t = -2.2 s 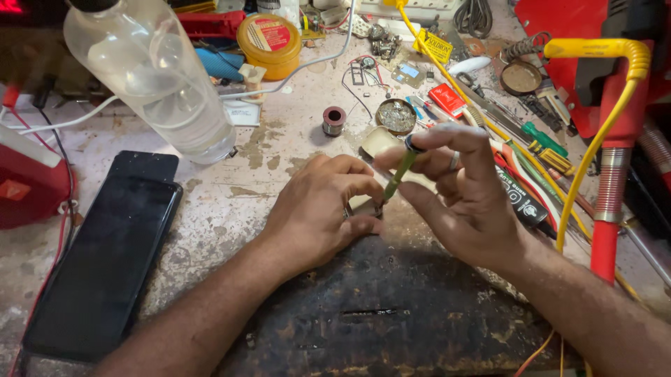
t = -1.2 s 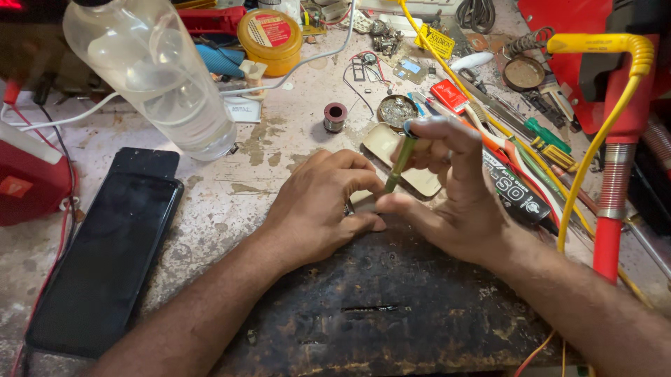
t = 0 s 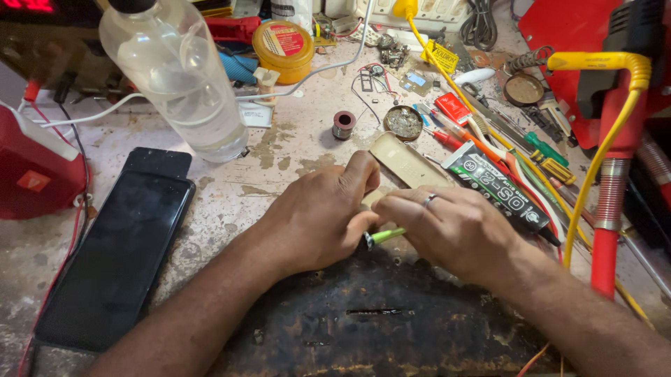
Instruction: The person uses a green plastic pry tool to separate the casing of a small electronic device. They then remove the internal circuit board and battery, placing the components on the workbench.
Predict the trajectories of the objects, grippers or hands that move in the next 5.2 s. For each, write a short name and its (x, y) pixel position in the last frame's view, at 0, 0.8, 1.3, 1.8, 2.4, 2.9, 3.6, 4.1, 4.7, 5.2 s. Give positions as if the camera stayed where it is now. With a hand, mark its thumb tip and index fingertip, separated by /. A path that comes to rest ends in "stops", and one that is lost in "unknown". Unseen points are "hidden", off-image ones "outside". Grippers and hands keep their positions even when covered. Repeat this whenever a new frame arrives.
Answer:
green precision screwdriver: (388, 235) (395, 234) (479, 129) (471, 135) (415, 160) (403, 161) (386, 182) (395, 160) (384, 155) (407, 138)
beige keypad phone: (373, 199) (371, 196) (368, 203) (363, 196) (357, 198) (353, 196) stops
left hand: (375, 221)/(367, 178) (376, 215)/(366, 175) (383, 240)/(365, 163) (375, 232)/(358, 175) (377, 234)/(361, 183) (373, 230)/(356, 179) (370, 233)/(353, 185) (370, 232)/(355, 181) (368, 230)/(355, 183) (372, 238)/(353, 189)
right hand: (395, 223)/(387, 205) (390, 209)/(393, 183) (465, 125)/(479, 95) (453, 146)/(501, 98) (405, 174)/(455, 131) (388, 181)/(435, 138) (372, 198)/(405, 185) (381, 179)/(413, 145) (378, 182)/(408, 139) (396, 159)/(439, 113)

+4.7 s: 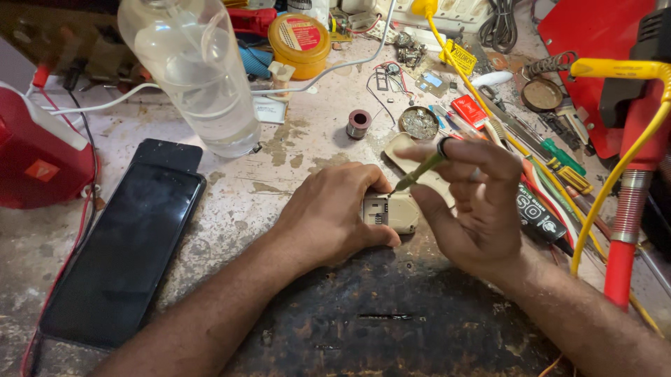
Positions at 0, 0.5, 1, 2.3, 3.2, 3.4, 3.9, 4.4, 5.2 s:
green precision screwdriver: (419, 171) (444, 154) (514, 125) (420, 177) (482, 153) (549, 98) (526, 119) stops
beige keypad phone: (375, 212) (376, 212) (374, 189) (346, 119) (366, 156) (363, 160) (377, 158) (380, 157) (387, 159)
black and green OS-20 glue tube: (535, 214) (535, 214) (535, 214) (535, 214) (535, 214) (535, 214) (535, 214) (535, 214) (571, 140)
left hand: (395, 247)/(380, 195) (398, 255)/(378, 201) (396, 183)/(373, 182) (327, 95)/(323, 132) (383, 138)/(343, 95) (391, 146)/(364, 114) (390, 136)/(369, 97) (393, 135)/(366, 99) (402, 142)/(378, 100)
right hand: (409, 198)/(450, 157) (430, 174)/(486, 131) (491, 140)/(579, 91) (415, 190)/(409, 176) (468, 158)/(465, 154) (532, 109)/(522, 88) (527, 137)/(526, 116) (488, 181)/(506, 149) (499, 154)/(508, 139)

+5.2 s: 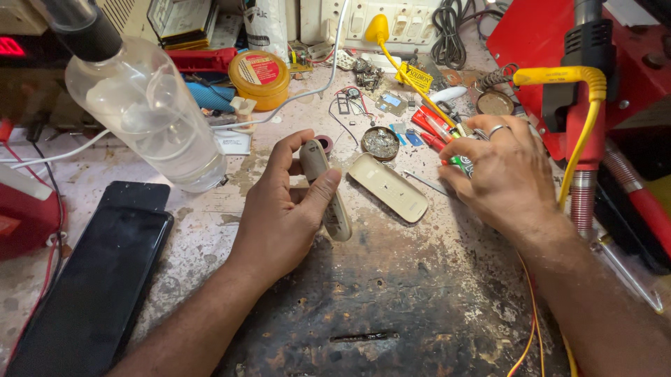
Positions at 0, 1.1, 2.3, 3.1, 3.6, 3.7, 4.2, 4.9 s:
black and green OS-20 glue tube: (464, 168) hidden (479, 203) (481, 198) stops
left hand: (336, 174)/(313, 135) (329, 178)/(302, 134) (331, 177)/(305, 132) (334, 178)/(307, 135) (333, 176)/(307, 134) (333, 176)/(307, 134) (334, 176)/(307, 134) (325, 165)/(301, 122)
right hand: (441, 174)/(448, 159) (421, 165)/(428, 163) (472, 118)/(463, 124) (411, 188)/(406, 182) (426, 181)/(407, 177) (420, 193)/(402, 191) (405, 192)/(388, 189) (408, 185)/(405, 169)

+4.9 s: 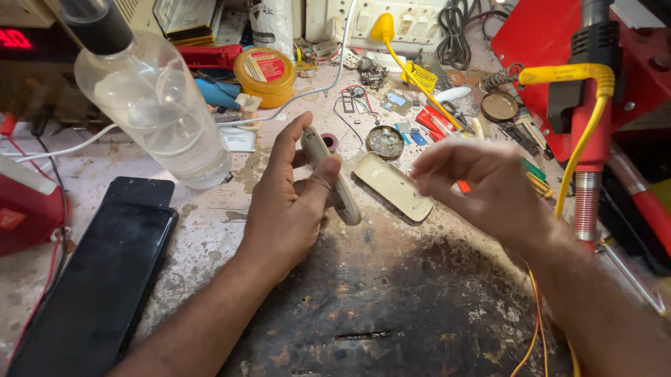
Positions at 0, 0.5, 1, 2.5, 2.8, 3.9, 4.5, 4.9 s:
beige keypad phone: (330, 177) (339, 187) (342, 196) (353, 192) (352, 194) (379, 193) (390, 202) (387, 207)
left hand: (335, 163)/(310, 119) (342, 166)/(323, 133) (343, 178)/(332, 141) (368, 232)/(314, 144) (372, 240)/(317, 141) (374, 233)/(381, 153) (365, 219)/(387, 162) (374, 227)/(386, 166)
right hand: (418, 184)/(415, 168) (378, 229)/(382, 195) (367, 244)/(378, 195) (379, 244)/(397, 198) (379, 248)/(393, 206) (414, 208)/(414, 153) (419, 214)/(402, 171) (410, 217)/(391, 179)

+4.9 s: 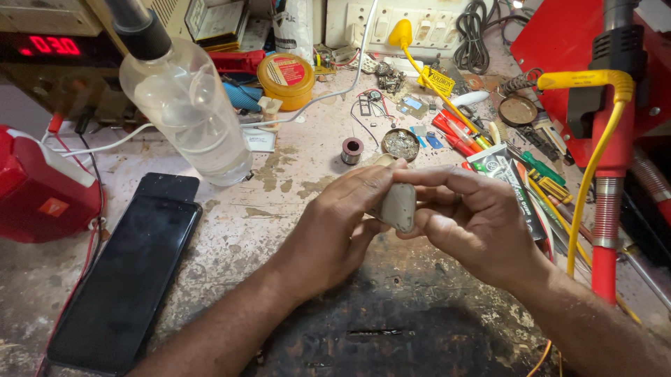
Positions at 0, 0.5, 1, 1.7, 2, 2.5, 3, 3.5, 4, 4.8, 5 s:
beige keypad phone: (395, 205) (384, 191) (372, 198) (368, 204) (364, 205) (368, 199) (359, 184) (357, 203) (360, 196) (380, 201) (380, 203)
left hand: (382, 225)/(395, 165) (390, 225)/(380, 144) (383, 229)/(380, 156) (376, 235)/(368, 153) (373, 244)/(362, 153) (377, 241)/(370, 145) (370, 217)/(339, 129) (347, 186)/(347, 140) (341, 156)/(338, 128) (406, 239)/(387, 165) (406, 236)/(389, 168)
right hand: (418, 215)/(400, 178) (426, 216)/(416, 183) (398, 239)/(423, 158) (388, 249)/(410, 181) (379, 252)/(400, 192) (392, 246)/(406, 164) (380, 236)/(396, 184) (381, 246)/(395, 195) (384, 238)/(394, 190) (420, 207)/(408, 171) (413, 208)/(404, 178)

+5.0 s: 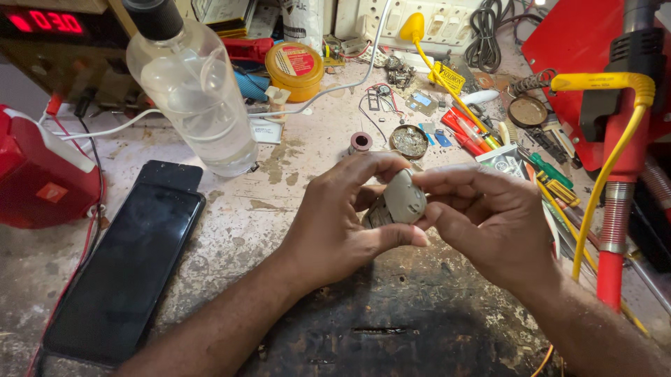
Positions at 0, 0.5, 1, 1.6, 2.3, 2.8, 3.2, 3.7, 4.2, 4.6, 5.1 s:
beige keypad phone: (396, 204) (395, 212) (397, 219) (385, 223) (382, 218) (384, 222) (379, 211) (378, 208) (377, 209) (381, 183) (421, 210)
left hand: (425, 241)/(408, 169) (425, 245)/(413, 169) (410, 249)/(414, 183) (390, 228)/(391, 198) (403, 228)/(396, 191) (394, 221)/(394, 185) (392, 219)/(379, 169) (385, 207)/(374, 166) (383, 199)/(370, 160) (392, 213)/(368, 118) (407, 261)/(428, 166)
right hand: (429, 211)/(422, 179) (419, 216)/(416, 178) (420, 225)/(419, 186) (404, 239)/(404, 202) (396, 247)/(406, 206) (401, 243)/(406, 189) (384, 247)/(398, 178) (387, 250)/(397, 171) (385, 253)/(392, 165) (421, 228)/(434, 128) (436, 252)/(419, 137)

